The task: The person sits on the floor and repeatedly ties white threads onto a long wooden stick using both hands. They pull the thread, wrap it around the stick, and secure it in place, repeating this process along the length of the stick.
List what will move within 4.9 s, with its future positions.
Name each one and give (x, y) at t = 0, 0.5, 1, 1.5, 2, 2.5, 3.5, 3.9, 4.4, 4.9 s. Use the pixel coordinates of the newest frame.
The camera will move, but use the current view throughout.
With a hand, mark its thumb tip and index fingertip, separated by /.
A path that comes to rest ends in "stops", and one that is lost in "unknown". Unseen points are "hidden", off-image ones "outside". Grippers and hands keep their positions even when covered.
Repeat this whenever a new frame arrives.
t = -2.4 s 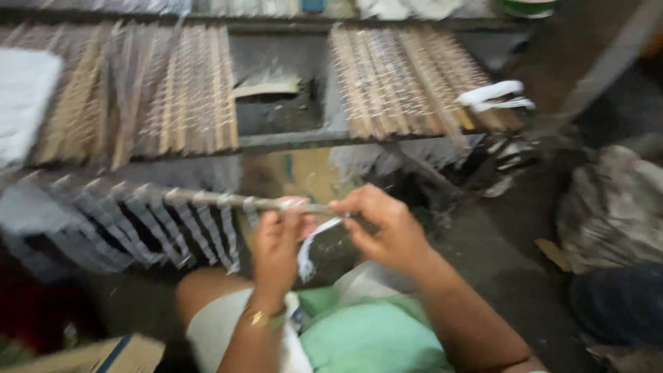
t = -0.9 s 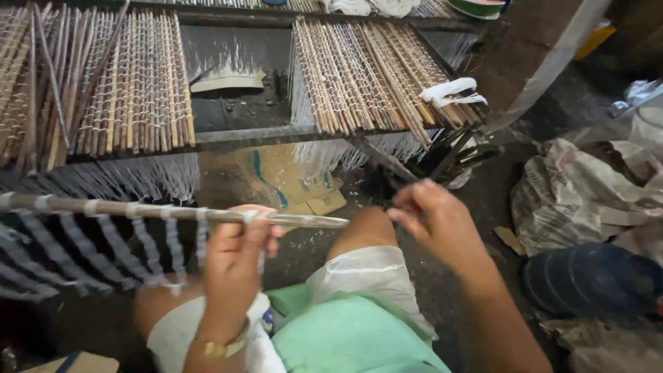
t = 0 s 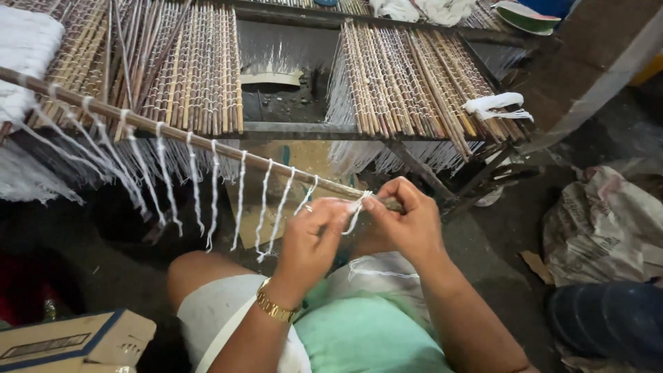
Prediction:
wooden stick with spaced white threads: (192, 139) (181, 141) (186, 143) (222, 130) outside outside (252, 73) (243, 58) stops
single white thread: (381, 273) (381, 273) (381, 273) (381, 273) (381, 273) (381, 273) (381, 273) (381, 273) (387, 273) (398, 241)
left hand: (343, 211)/(354, 210) (353, 212)/(349, 209) (342, 216)/(340, 210) (317, 200)/(329, 211) (316, 250)/(316, 245) (334, 245)/(327, 254) (334, 243)/(330, 254) (331, 248)/(328, 251) (342, 244)/(338, 246) (400, 245)/(403, 229)
right hand: (364, 205)/(378, 203) (369, 207)/(364, 192) (373, 212)/(369, 192) (387, 192)/(379, 180) (452, 18)/(446, 8) outside (263, 102)/(262, 96) (337, 156)/(332, 143) (427, 272)/(421, 264) (414, 228)/(411, 218)

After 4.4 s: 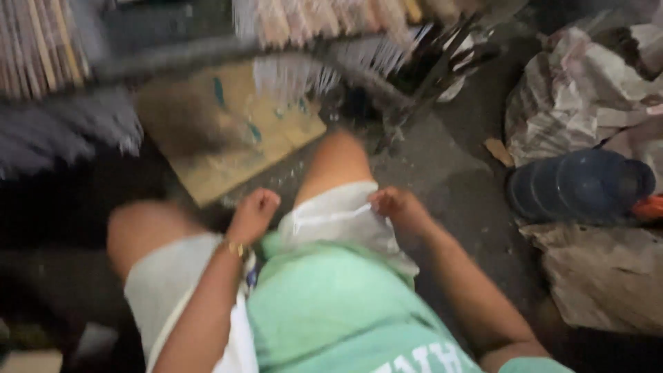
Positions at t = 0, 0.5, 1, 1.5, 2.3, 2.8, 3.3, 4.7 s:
wooden stick with bunched white threads: outside outside outside outside (302, 143) (226, 132) (223, 157) (197, 152)
bundle of white threads: outside outside outside (521, 146) (387, 189) (357, 179) (256, 198) (275, 209)
single white thread: (337, 216) (328, 192) (319, 193) (215, 195) (11, 167) (18, 242) (229, 182) hidden
left hand: (278, 200)/(277, 201) (328, 199)/(331, 178) (322, 193)/(324, 193) (196, 169)/(192, 171) outside (72, 227)/(55, 184) (234, 191)/(234, 192) (271, 208)/(260, 189)
right hand: (376, 208)/(369, 201) (335, 182)/(329, 170) (437, 12)/(444, 17) (557, 143)/(549, 139) (427, 167)/(446, 177) (393, 177)/(390, 159) (286, 191)/(287, 178) (263, 186)/(264, 170)

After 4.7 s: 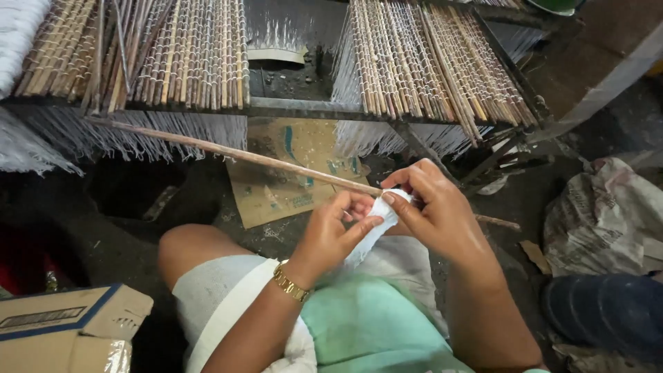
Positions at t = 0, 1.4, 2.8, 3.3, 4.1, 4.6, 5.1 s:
wooden stick with bunched white threads: (306, 172) (296, 174) (296, 160) (335, 176) (337, 169) (340, 160) (323, 157)
bundle of white threads: (377, 223) (373, 221) (380, 217) (393, 218) (394, 221) (390, 224) (365, 219)
left hand: (379, 219)/(371, 205) (367, 204)/(358, 212) (376, 209)/(376, 203) (336, 192)/(338, 190) (339, 186)/(328, 180) (329, 168)/(319, 175) (286, 158)/(300, 175)
right hand: (387, 198)/(387, 189) (372, 200)/(384, 195) (382, 200)/(391, 198) (397, 198)/(407, 193) (400, 190)/(406, 184) (404, 185)/(409, 180) (381, 186)/(385, 178)

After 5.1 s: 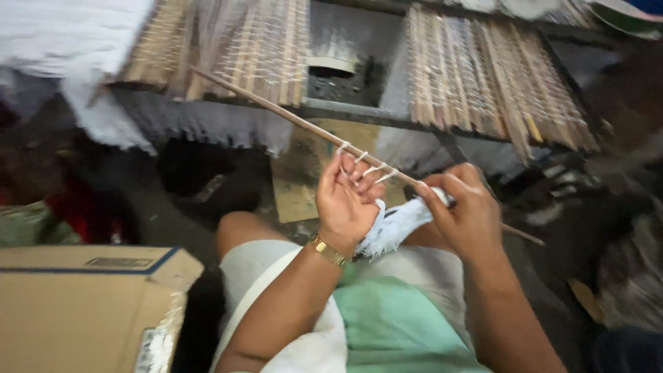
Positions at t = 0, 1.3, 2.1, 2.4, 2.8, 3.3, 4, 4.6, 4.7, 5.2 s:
wooden stick with bunched white threads: (368, 157) (440, 108) (418, 160) (359, 165) (330, 151) (328, 142) (324, 140) (329, 143) (336, 154) (338, 151)
bundle of white threads: (401, 221) (479, 187) (439, 208) (404, 210) (415, 217) (404, 217) stops
left hand: (334, 154)/(345, 172) (298, 158)/(306, 150) (322, 145)/(318, 112) (397, 176)/(407, 178) (415, 210)/(415, 200) (378, 176)/(383, 181) (375, 174)/(379, 182) (383, 181)/(382, 187) (376, 183)/(374, 188) (374, 180)/(370, 174)
right hand: (421, 191)/(425, 185) (501, 132)/(513, 127) (452, 178)/(455, 172) (424, 204)/(423, 188) (434, 188)/(430, 187) (425, 197)/(428, 189) (424, 196)/(430, 192) (423, 194)/(434, 191) stops

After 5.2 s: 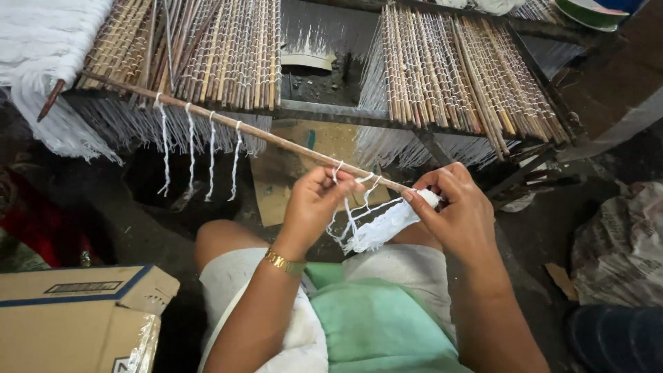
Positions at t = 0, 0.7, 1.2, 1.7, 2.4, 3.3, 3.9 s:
wooden stick with bunched white threads: (316, 156) (303, 144) (347, 156) (391, 91) (372, 147) (224, 139) (223, 121)
bundle of white threads: (390, 222) (385, 221) (400, 213) (446, 185) (416, 208) (390, 221) (391, 218)
left hand: (354, 185)/(350, 178) (332, 170)/(343, 186) (263, 153)/(273, 150) (258, 184)/(270, 187) (330, 163)/(336, 133) (395, 204)/(385, 200) (385, 191)/(382, 197)
right hand: (406, 195)/(418, 192) (398, 193)/(406, 187) (416, 186)/(424, 182) (475, 127)/(492, 117) (434, 171)/(445, 166) (417, 182)/(404, 181) (402, 192)/(403, 185)

